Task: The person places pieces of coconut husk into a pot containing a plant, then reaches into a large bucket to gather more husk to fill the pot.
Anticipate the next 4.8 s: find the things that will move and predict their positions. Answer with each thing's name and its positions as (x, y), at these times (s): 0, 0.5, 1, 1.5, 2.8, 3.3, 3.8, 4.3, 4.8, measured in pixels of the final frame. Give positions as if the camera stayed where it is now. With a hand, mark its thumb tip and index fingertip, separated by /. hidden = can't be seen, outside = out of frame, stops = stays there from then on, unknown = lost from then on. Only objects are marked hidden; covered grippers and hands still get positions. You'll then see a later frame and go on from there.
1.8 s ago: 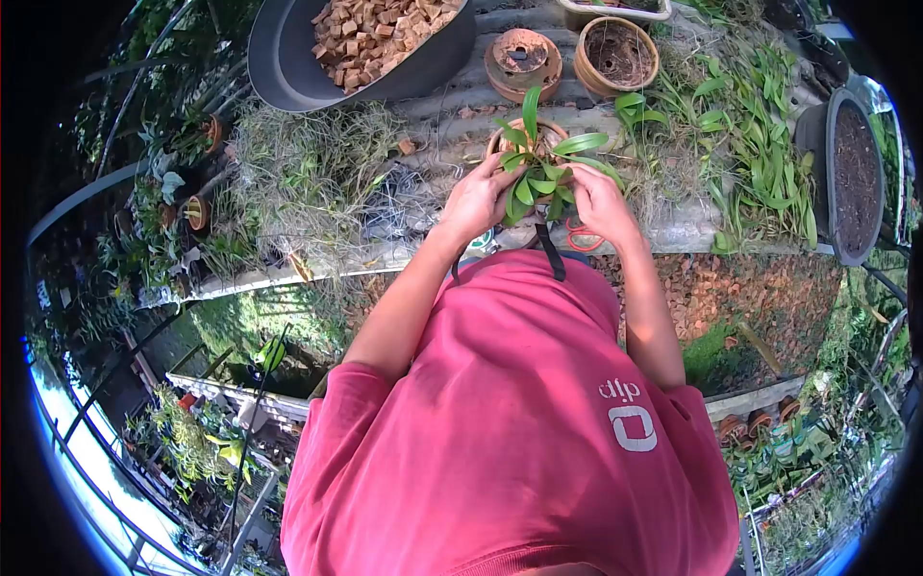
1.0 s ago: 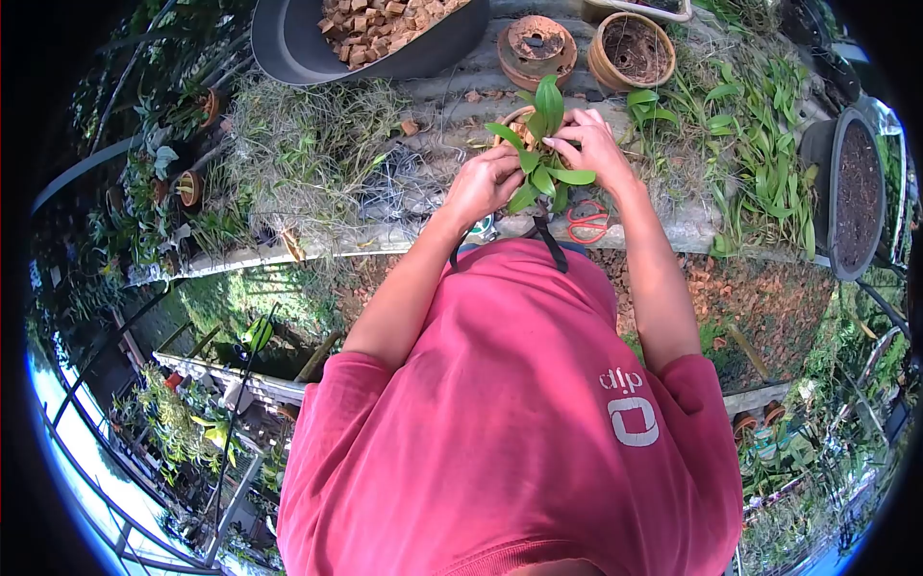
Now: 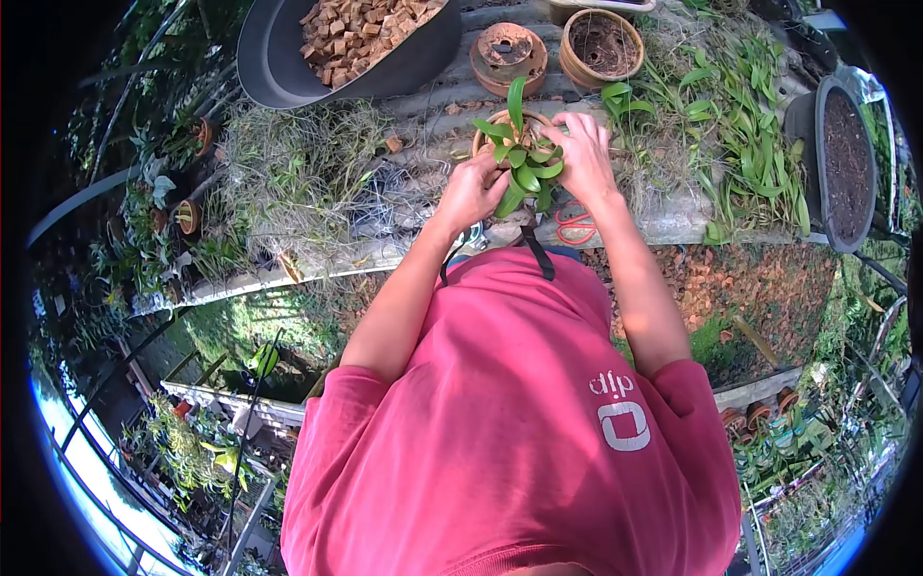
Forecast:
tan coconut husk chunk: hidden hidden hidden hidden hidden hidden (459, 86) (569, 94) hidden
left hand: (508, 176)/(510, 162) (504, 178)/(509, 163) (502, 179)/(509, 164) (503, 181)/(509, 164) (498, 186)/(500, 169) (469, 172)/(467, 162) (476, 100)/(471, 65) (578, 110)/(571, 89) (559, 154)/(577, 136)
right hand: (551, 160)/(545, 135) (536, 145)/(540, 131) (529, 143)/(537, 133) (538, 150)/(539, 136) (554, 155)/(551, 140) (567, 144)/(560, 125) (544, 85)/(547, 72) (586, 96)/(577, 94) (605, 157)/(602, 144)

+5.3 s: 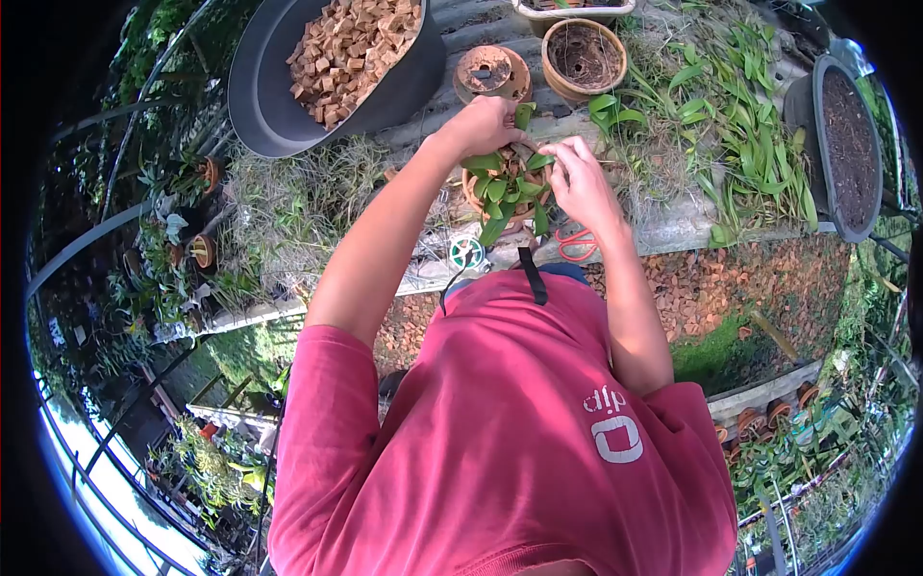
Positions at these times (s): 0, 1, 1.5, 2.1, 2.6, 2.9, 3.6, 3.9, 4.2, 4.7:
left hand: (521, 137)/(513, 122) (495, 135)/(490, 126) (496, 136)/(491, 129) (496, 137)/(492, 129) (500, 134)/(496, 124) (500, 136)/(494, 125) (501, 135)/(495, 124) (505, 137)/(497, 123) (506, 134)/(505, 117) (427, 138)/(415, 113)
right hand: (557, 171)/(548, 152) (532, 165)/(531, 152) (531, 167)/(534, 165) (531, 159)/(522, 143) (533, 156)/(525, 142) (532, 156)/(528, 143) (532, 162)/(527, 158) (529, 165)/(529, 160) (537, 164)/(538, 154) (577, 183)/(584, 165)

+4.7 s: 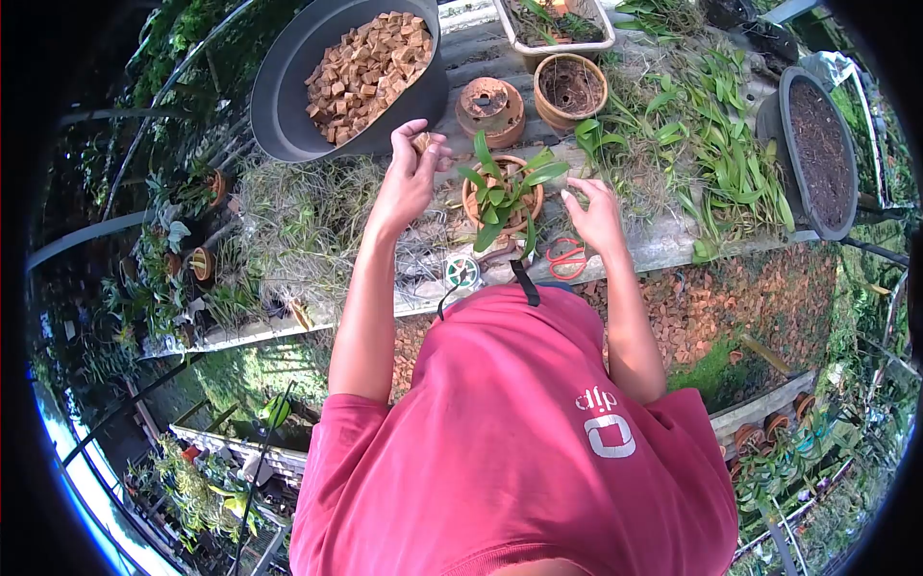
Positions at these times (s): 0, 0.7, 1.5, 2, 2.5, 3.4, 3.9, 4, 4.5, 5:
tan coconut husk chunk: (421, 143) (488, 246) (516, 252) (526, 235) hidden hidden hidden hidden hidden hidden
left hand: (437, 145)/(427, 124) (500, 254)/(498, 245) (510, 243)/(518, 240) (516, 226)/(523, 224) (529, 217)/(534, 219) (502, 224)/(509, 211) (500, 217)/(510, 203) (496, 215)/(508, 201) (498, 214)/(504, 204) (501, 218)/(497, 203)
right hand: (565, 195)/(572, 180) (510, 261)/(512, 242) (511, 266)/(513, 243) (523, 243)/(526, 226) (535, 222)/(533, 220) (537, 218)/(528, 209) (529, 199)/(520, 186) (523, 205)/(515, 192) (520, 211)/(521, 202) (514, 199)/(507, 181)

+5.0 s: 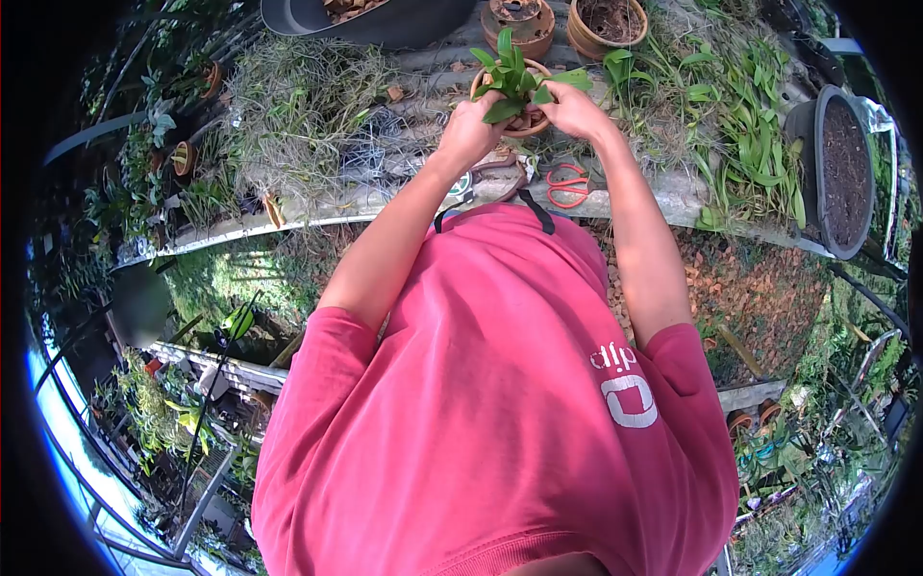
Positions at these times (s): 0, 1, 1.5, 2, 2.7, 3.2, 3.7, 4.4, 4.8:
left hand: (511, 115)/(509, 100) (511, 119)/(512, 111) (512, 129)/(515, 115) (513, 127)/(519, 114) (497, 131)/(513, 115) (500, 126)/(492, 114) (517, 133)/(517, 119) (530, 122)/(528, 116) (529, 115)/(521, 110)
right hand: (527, 103)/(523, 86) (528, 84)/(526, 90) (531, 88)/(524, 90) (533, 88)/(528, 87) (527, 79)/(528, 85) (528, 82)/(530, 84) (539, 83)/(529, 86) (526, 77)/(534, 87) (526, 78)/(534, 90)

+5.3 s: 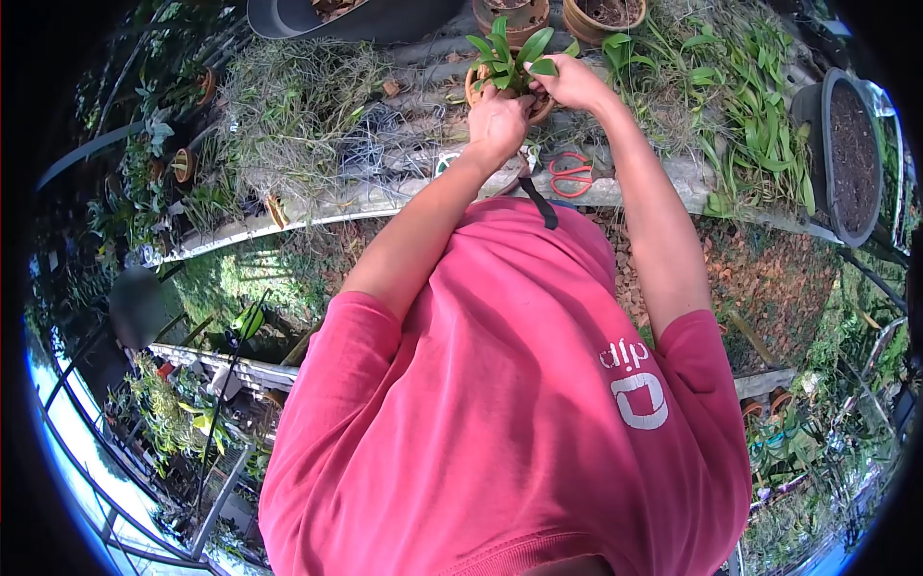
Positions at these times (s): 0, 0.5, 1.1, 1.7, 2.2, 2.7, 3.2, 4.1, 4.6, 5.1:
left hand: (526, 111)/(531, 103) (531, 99)/(537, 88) (522, 111)/(526, 108) (524, 117)/(524, 108) (490, 125)/(497, 114) (494, 133)/(501, 113) (465, 121)/(471, 107) (468, 112)/(473, 101) (446, 94)/(447, 87) (434, 70)/(436, 62)
right hand: (527, 67)/(526, 74) (531, 66)/(531, 73) (526, 68)/(535, 80) (529, 93)/(526, 82) (537, 120)/(539, 98) (544, 109)/(546, 86) (546, 108)/(547, 90) (543, 108)/(544, 92) (546, 79)/(549, 72) (544, 101)/(535, 90)

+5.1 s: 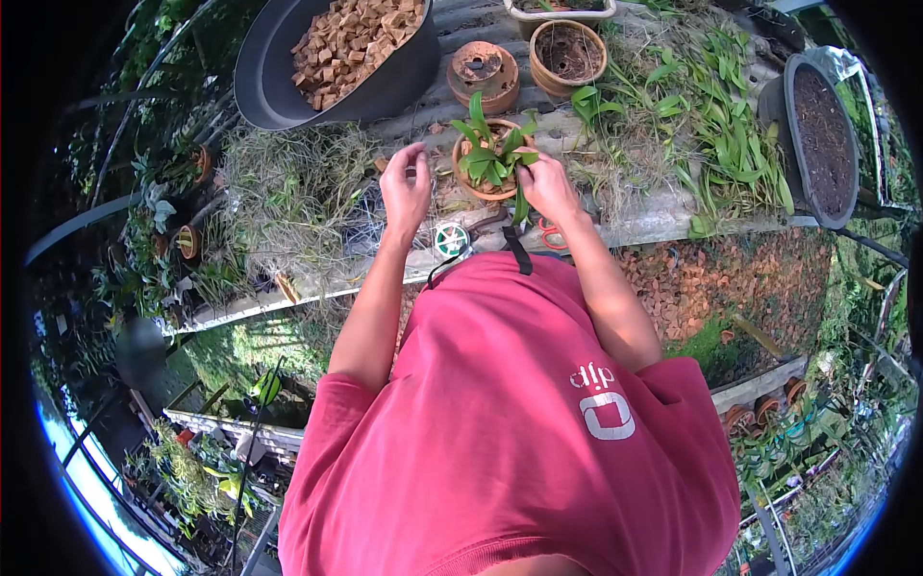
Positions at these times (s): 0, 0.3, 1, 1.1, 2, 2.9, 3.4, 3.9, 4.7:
left hand: (423, 156)/(423, 147) (449, 116)/(453, 104) (508, 151)/(519, 139) (505, 152)/(514, 141) (501, 150)/(509, 137) (498, 141)/(507, 131) (428, 132)/(427, 123) (465, 175)/(469, 158) (468, 181)/(467, 170)
right hand: (525, 171)/(516, 160) (526, 175)/(518, 159) (523, 165)/(520, 145) (525, 160)/(525, 141) (527, 160)/(521, 152) (534, 156)/(535, 144) (532, 162)/(538, 149) (524, 152)/(517, 145) (523, 148)/(527, 139)

